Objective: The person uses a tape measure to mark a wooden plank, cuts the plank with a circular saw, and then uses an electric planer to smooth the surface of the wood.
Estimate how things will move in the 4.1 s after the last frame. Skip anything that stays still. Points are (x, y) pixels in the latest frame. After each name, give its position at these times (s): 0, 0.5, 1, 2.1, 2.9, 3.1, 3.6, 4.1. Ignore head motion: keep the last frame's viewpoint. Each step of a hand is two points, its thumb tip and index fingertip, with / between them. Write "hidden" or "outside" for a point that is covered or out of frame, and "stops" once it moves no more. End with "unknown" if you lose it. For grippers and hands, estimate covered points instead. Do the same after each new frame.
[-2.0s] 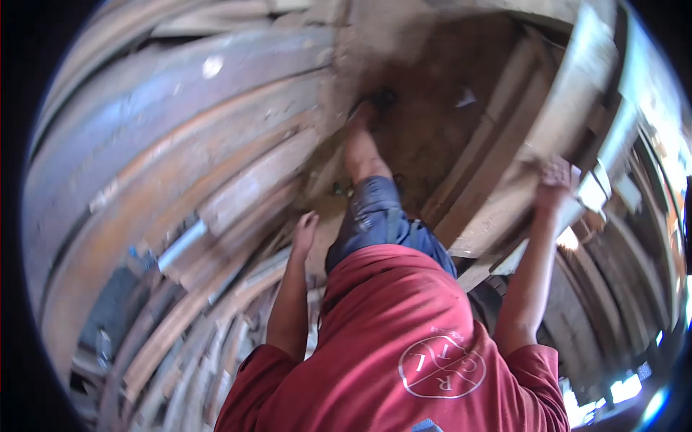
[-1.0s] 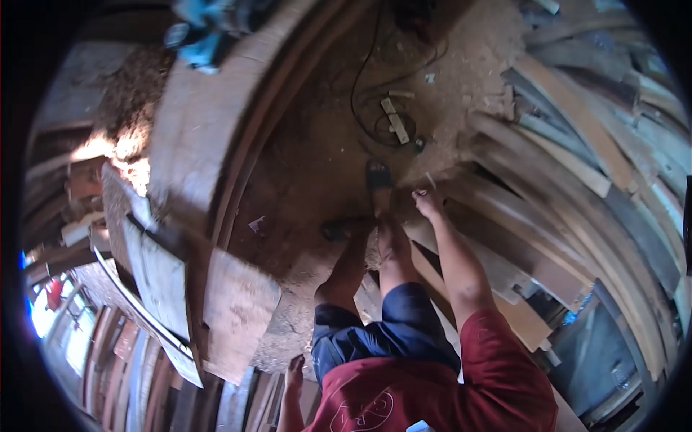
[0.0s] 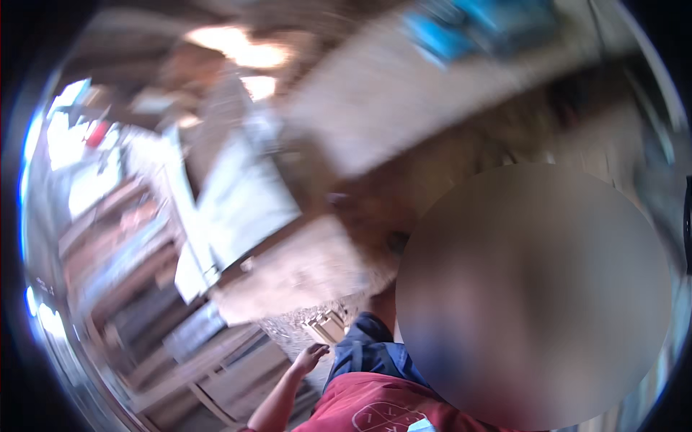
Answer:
green and black tape measure: (440, 276) (316, 343) (244, 329) (208, 257) (215, 253) (213, 260) (213, 264) (204, 281)
left hand: (326, 347)/(328, 348) (315, 334)/(320, 309) (237, 323)/(240, 319) (321, 337)/(329, 337) (198, 286)/(200, 282) (197, 283)/(197, 279) (220, 297)/(225, 291) (235, 302)/(240, 297)
right hand: (465, 261)/(479, 250) (332, 320)/(340, 298) (272, 305)/(261, 290) (210, 252)/(214, 247) (216, 250)/(218, 245) (214, 257)/(215, 253) (213, 260)/(215, 256) (211, 276)/(213, 274)

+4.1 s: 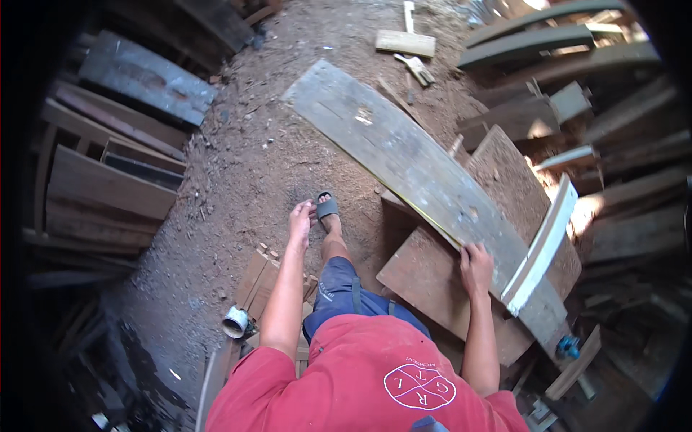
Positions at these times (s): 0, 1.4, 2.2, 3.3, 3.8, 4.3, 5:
green and black tape measure: (466, 249) (452, 232) (491, 272) (515, 295) (518, 296) stops
left hand: (308, 201)/(312, 198) (303, 292)/(299, 288) (315, 288)/(311, 283) (475, 281)/(495, 279) (446, 251)/(465, 245) (444, 251)/(462, 246) (410, 223)/(430, 216)
right hand: (463, 249)/(464, 251) (447, 232)/(447, 229) (496, 273)/(490, 266) (514, 292)/(515, 290) (516, 293)/(518, 293) (519, 295)/(520, 295) (520, 297)/(521, 298)

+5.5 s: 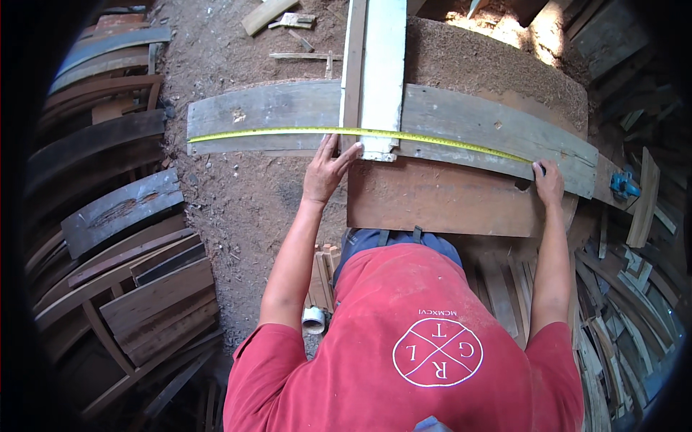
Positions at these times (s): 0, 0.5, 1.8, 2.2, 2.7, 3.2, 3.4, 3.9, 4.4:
green and black tape measure: (540, 168) (540, 167) (565, 174) (586, 182) (590, 183) (586, 179) (576, 174) stops
left hand: (350, 160)/(359, 142) (349, 160)/(358, 142) (336, 156)/(344, 141) (322, 160)/(330, 142) (320, 160)/(327, 141) (344, 159)/(350, 144) (345, 157)/(352, 142) (346, 159)/(357, 142) (346, 160)/(358, 143)
right hand: (536, 164)/(539, 164) (537, 163)/(540, 162) (561, 170)/(564, 170) (583, 179)/(587, 179) (586, 181)/(589, 181) (583, 176)/(587, 176) (571, 173)/(575, 174) stops

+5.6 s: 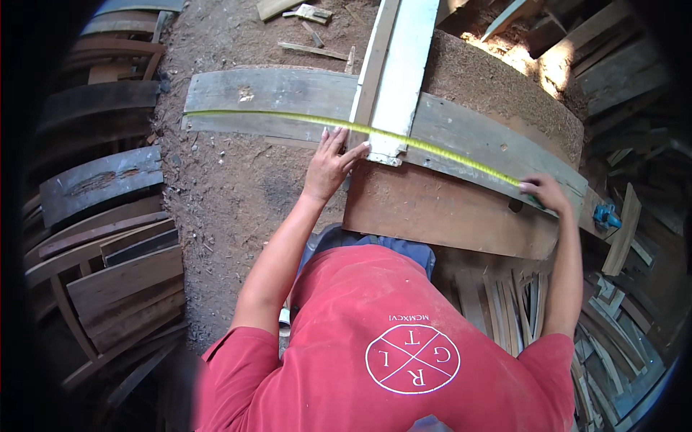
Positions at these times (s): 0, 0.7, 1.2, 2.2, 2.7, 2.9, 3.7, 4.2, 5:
green and black tape measure: (530, 188) (418, 155) (455, 184) (502, 227) (530, 217) (529, 218) (568, 229) (555, 234) (541, 232)
long gray wooden plank: (416, 127) (416, 127) (416, 127) (416, 127) (412, 126) (416, 127) (472, 128) (466, 148) (470, 146)
white guide board with brown strip: (395, 73) (395, 73) (395, 73) (395, 68) (389, 69) (385, 65) (440, 66) (466, 95) (464, 100)
right hand: (521, 190)/(521, 188) (412, 152)/(412, 147) (403, 154)/(405, 150) (514, 200)/(510, 204) (540, 194)/(532, 207) (540, 197)/(533, 207) (579, 210)/(574, 216) (565, 216)/(559, 223) (547, 222)/(538, 220)

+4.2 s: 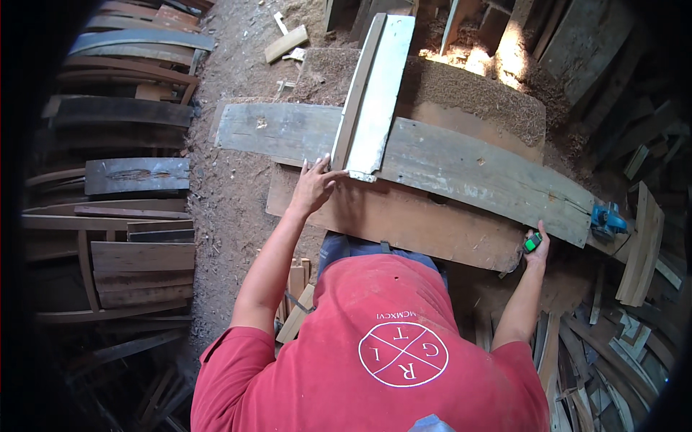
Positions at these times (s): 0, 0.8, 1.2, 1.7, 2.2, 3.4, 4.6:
green and black tape measure: (532, 243) (489, 230) (395, 214) (384, 213) (441, 206) (416, 163) (415, 168)
left hand: (331, 184)/(346, 170) (341, 185)/(347, 172) (378, 200)/(380, 192) (378, 204)/(382, 204) (246, 146)/(244, 148) (325, 169)/(318, 151) (349, 177)/(356, 164)
right hand: (542, 219)/(536, 229) (494, 216)/(485, 216) (390, 221)/(404, 188) (367, 225)/(386, 183) (443, 210)/(444, 202) (413, 163)/(414, 163) (411, 166)/(416, 163)

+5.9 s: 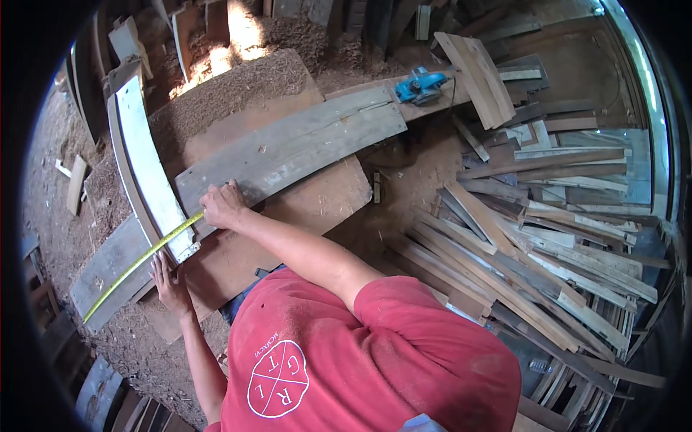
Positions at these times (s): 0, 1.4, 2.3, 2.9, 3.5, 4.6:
green and black tape measure: (211, 210) (224, 201) (333, 275) (411, 153) hidden (397, 145)
white guide board with brown strip: (143, 173) (143, 173) (144, 175) (134, 178) (108, 186) (143, 180)
left hand: (179, 266)/(160, 251) (184, 265)/(177, 245) (178, 264)/(170, 240) (154, 268)/(152, 264) (135, 291)/(131, 296) (286, 336)/(275, 348)
right hand: (210, 209)/(208, 209) (214, 208)/(216, 203) (335, 258)/(334, 264) (426, 144)/(425, 146) (416, 154)/(419, 151) (413, 171)/(412, 169)

